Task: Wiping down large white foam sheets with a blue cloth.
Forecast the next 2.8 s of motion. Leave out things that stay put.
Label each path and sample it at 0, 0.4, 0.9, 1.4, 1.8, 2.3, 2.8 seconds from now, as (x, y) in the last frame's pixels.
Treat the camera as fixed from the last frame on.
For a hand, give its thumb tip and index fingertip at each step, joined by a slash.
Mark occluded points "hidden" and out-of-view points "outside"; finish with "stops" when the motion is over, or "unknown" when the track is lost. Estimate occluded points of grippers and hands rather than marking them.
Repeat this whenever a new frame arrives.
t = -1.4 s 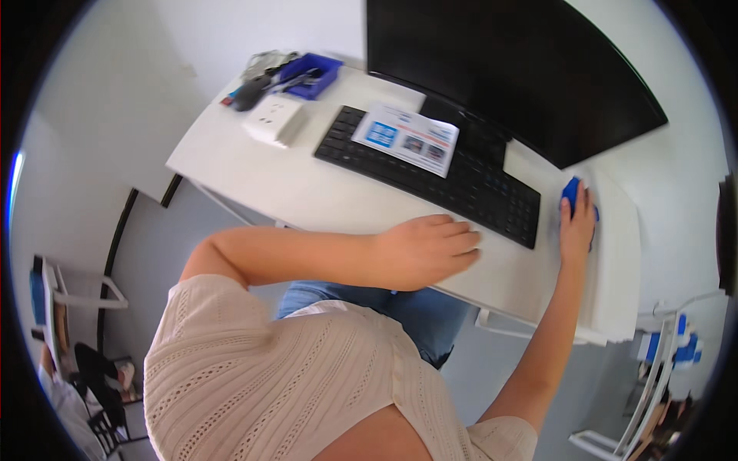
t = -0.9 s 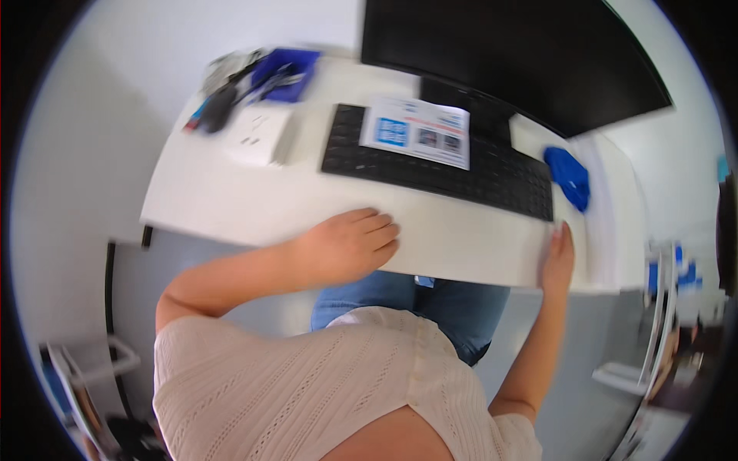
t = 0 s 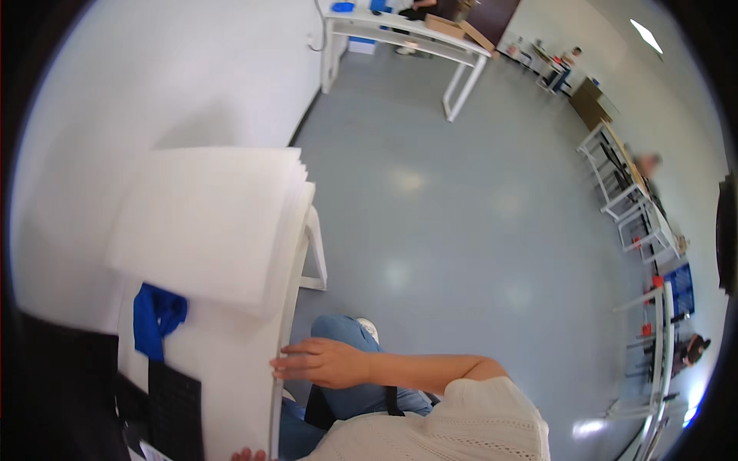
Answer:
left hand: (271, 458)/(273, 448) (271, 427)/(273, 407) (303, 335)/(305, 314) outside (334, 421)/(329, 387) (311, 427)/(325, 400) outside/(369, 446)
right hand: (315, 375)/(282, 373) (374, 419)/(356, 414) (454, 401)/(442, 399) (492, 345)/(475, 342) (390, 369)/(374, 341) (313, 415)/(336, 389) (372, 444)/(381, 439)

